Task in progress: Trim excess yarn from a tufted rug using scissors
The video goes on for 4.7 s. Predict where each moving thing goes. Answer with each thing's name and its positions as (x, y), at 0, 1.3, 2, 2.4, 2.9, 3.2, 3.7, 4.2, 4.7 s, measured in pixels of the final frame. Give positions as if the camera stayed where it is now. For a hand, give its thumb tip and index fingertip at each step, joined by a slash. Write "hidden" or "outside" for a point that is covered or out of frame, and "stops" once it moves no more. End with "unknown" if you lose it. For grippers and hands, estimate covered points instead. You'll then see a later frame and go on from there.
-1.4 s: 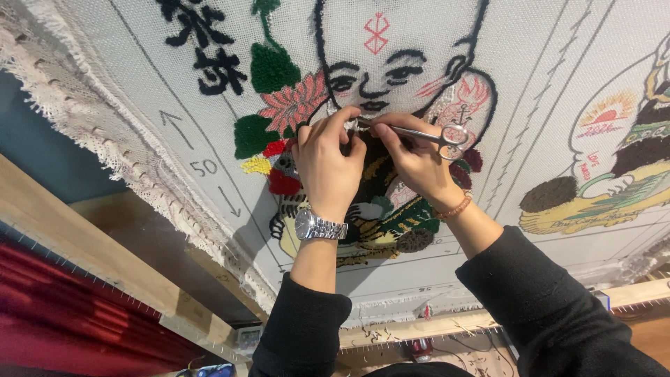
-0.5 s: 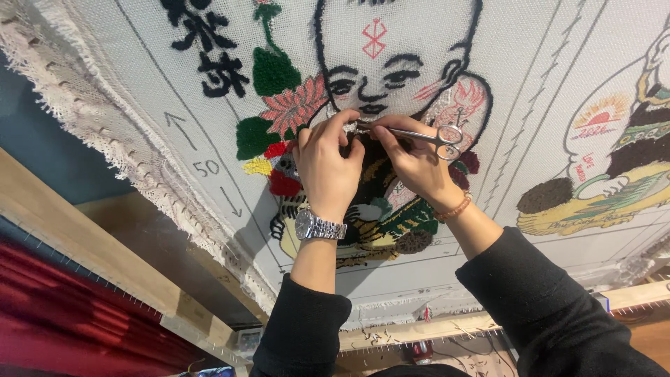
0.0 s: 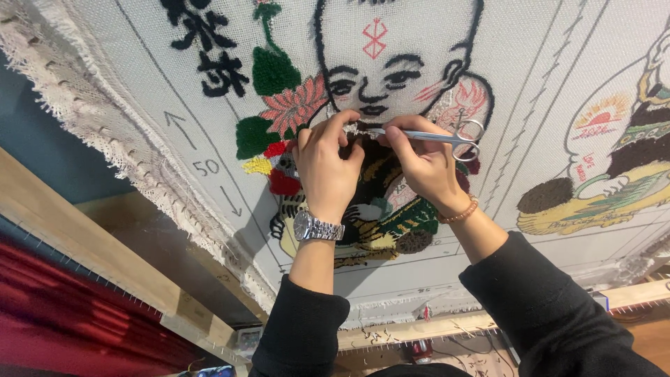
small silver scissors: (434, 136) (464, 150) (494, 177) (503, 193) (491, 209) (501, 227) (459, 263) (456, 307) outside
left hand: (355, 146)/(355, 120) (359, 159)/(354, 163) (376, 191)/(355, 169) (365, 189)/(360, 187) (380, 232)/(384, 236) (367, 246)/(381, 229) (373, 248)/(350, 213) (360, 298)/(361, 272) (396, 321)/(391, 316)
right hand: (385, 128)/(380, 128) (416, 140)/(408, 139) (465, 162)/(439, 172) (475, 177)/(448, 187) (477, 194)/(449, 217) (476, 222)/(459, 244) (454, 276)/(462, 297) (467, 331)/(457, 317) outside

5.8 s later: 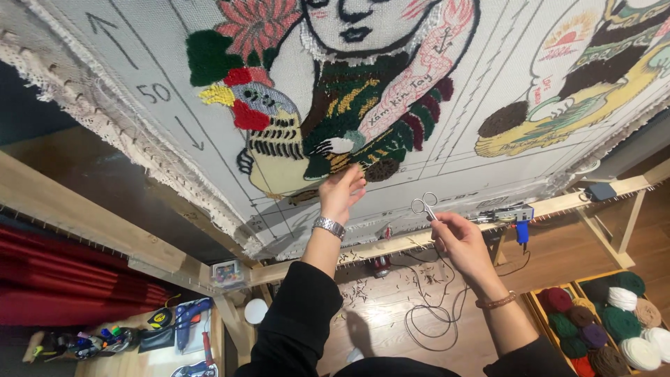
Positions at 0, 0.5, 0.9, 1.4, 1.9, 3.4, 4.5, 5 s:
small silver scissors: (428, 210) (431, 211) (434, 211) (435, 214) (433, 215) (433, 219) (630, 267) outside
left hand: (360, 166)/(356, 172) (360, 170)/(361, 171) (363, 174)/(363, 173) (359, 169)/(361, 169) (358, 187)/(359, 186) (346, 218)/(356, 208) (605, 254)/(604, 255) (640, 233)/(639, 235)
right hand: (434, 224)/(429, 217) (437, 224)/(431, 218) (439, 225)/(433, 220) (442, 228)/(436, 222) (439, 227)/(433, 222) (439, 234)/(435, 230) (664, 281)/(648, 276) outside

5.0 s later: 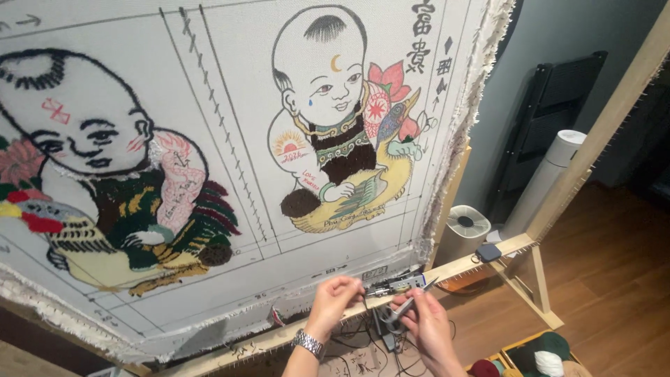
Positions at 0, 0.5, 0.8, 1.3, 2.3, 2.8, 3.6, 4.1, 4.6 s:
small silver scissors: (409, 302) (404, 264) (394, 255) (424, 242) (432, 249) (384, 287) (325, 324) (283, 325) (281, 324)
left hand: (359, 286)/(362, 288) (322, 192)/(301, 168) (341, 182)/(317, 157) (370, 163)/(348, 135) outside outside outside outside outside
right hand: (417, 292)/(405, 295) (401, 252)/(400, 246) (394, 245)/(390, 240) (420, 233)/(413, 233) (427, 245)/(427, 250) (378, 282)/(377, 286) (333, 330)/(335, 332) (288, 326)/(292, 324) (297, 319)/(300, 321)

